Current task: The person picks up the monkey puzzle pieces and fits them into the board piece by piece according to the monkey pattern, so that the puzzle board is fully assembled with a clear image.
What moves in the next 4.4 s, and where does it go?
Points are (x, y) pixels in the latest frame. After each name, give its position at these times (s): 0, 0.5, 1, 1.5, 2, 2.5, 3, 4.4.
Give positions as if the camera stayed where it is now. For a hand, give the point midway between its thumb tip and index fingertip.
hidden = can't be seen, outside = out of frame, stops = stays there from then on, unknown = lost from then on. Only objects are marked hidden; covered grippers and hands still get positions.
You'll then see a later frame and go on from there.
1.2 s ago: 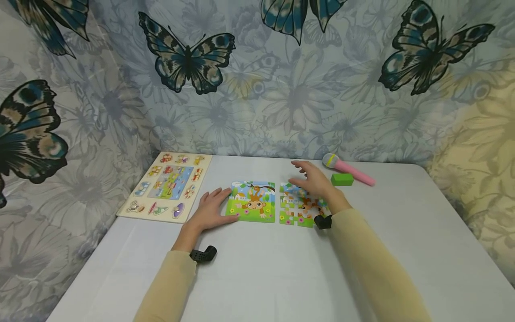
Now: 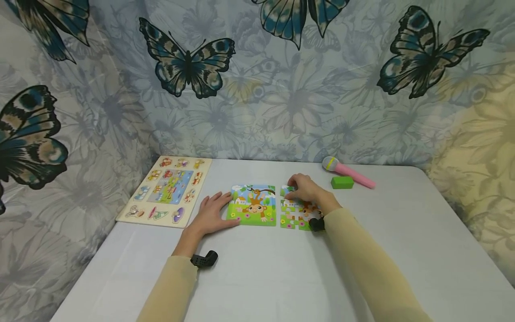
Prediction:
jigsaw corner piece with white cloud: (286, 191) (287, 188) (272, 193) (255, 192) (239, 191) stops
right hand: (293, 192) (294, 186) (280, 189) (263, 189) (250, 188) (251, 194) (248, 192) (299, 180)

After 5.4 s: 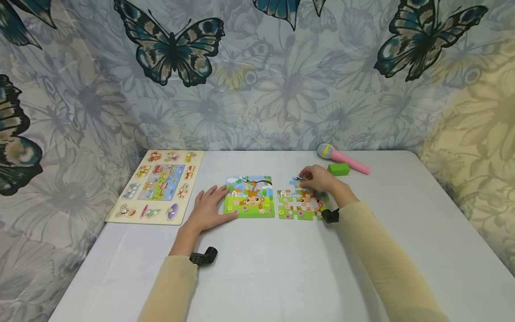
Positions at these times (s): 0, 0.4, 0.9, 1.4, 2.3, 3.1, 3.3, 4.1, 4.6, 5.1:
jigsaw edge piece with branch and monkey tail: (299, 182) (298, 181) (296, 177) (264, 181) (251, 182) stops
right hand: (307, 181) (308, 180) (307, 173) (274, 175) (261, 177) (258, 182) (258, 186) (256, 186) (256, 187) (262, 183)

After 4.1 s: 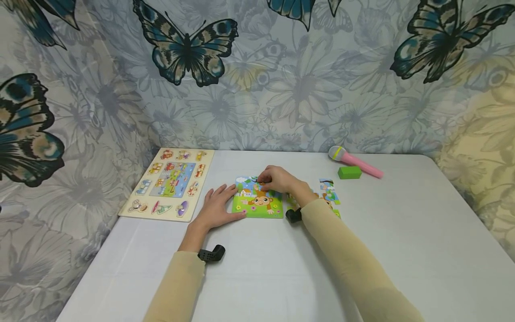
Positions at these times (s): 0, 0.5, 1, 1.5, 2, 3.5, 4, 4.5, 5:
jigsaw corner piece with sky and branch tip: (327, 184) (327, 184) (327, 184) hidden hidden (328, 183) (325, 179) (296, 178) (277, 183)
right hand: (266, 187) (265, 188) (272, 184) (296, 182) (322, 180) (334, 183) (332, 176) (302, 175) (283, 181)

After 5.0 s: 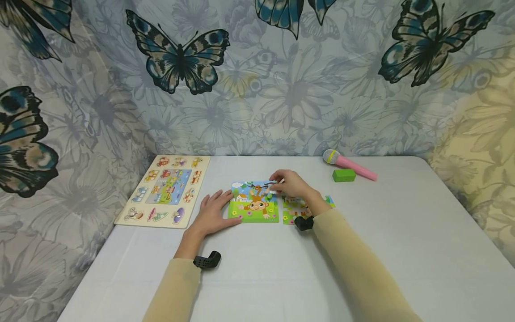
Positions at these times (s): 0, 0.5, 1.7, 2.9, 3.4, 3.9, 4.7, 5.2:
jigsaw edge piece with white house: (290, 202) (290, 202) (290, 202) (290, 202) (289, 201) (288, 200) (268, 195) (253, 195)
right hand: (277, 185) (272, 186) (269, 190) (294, 194) (299, 201) (298, 199) (280, 193) (264, 192)

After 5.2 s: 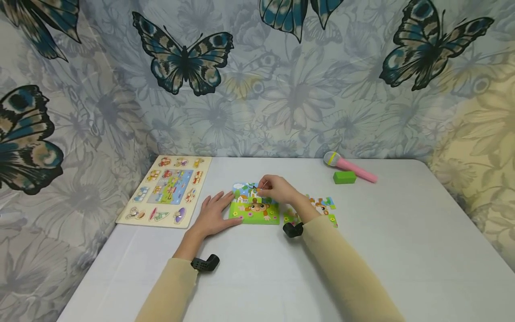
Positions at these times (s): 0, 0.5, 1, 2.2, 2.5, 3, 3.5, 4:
jigsaw edge piece with white house: (254, 196) (243, 199) stops
right hand: (265, 193) (256, 196) (252, 198) (251, 203) stops

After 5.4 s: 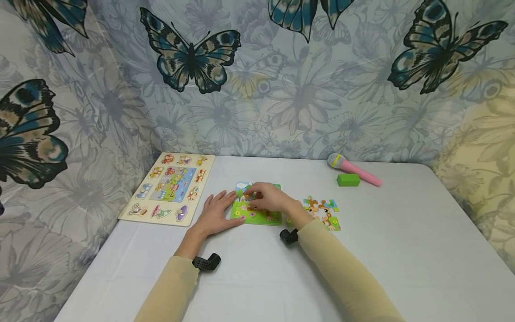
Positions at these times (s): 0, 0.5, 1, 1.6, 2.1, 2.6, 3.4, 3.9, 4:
jigsaw piece with monkey face: (311, 205) (311, 205) (311, 205) (311, 205) (312, 206) (314, 200) (266, 198) (259, 200) (259, 201)
right hand: (253, 200) (276, 194) (308, 196) (317, 206) (318, 204) (318, 197) (274, 192) (264, 195) (263, 195)

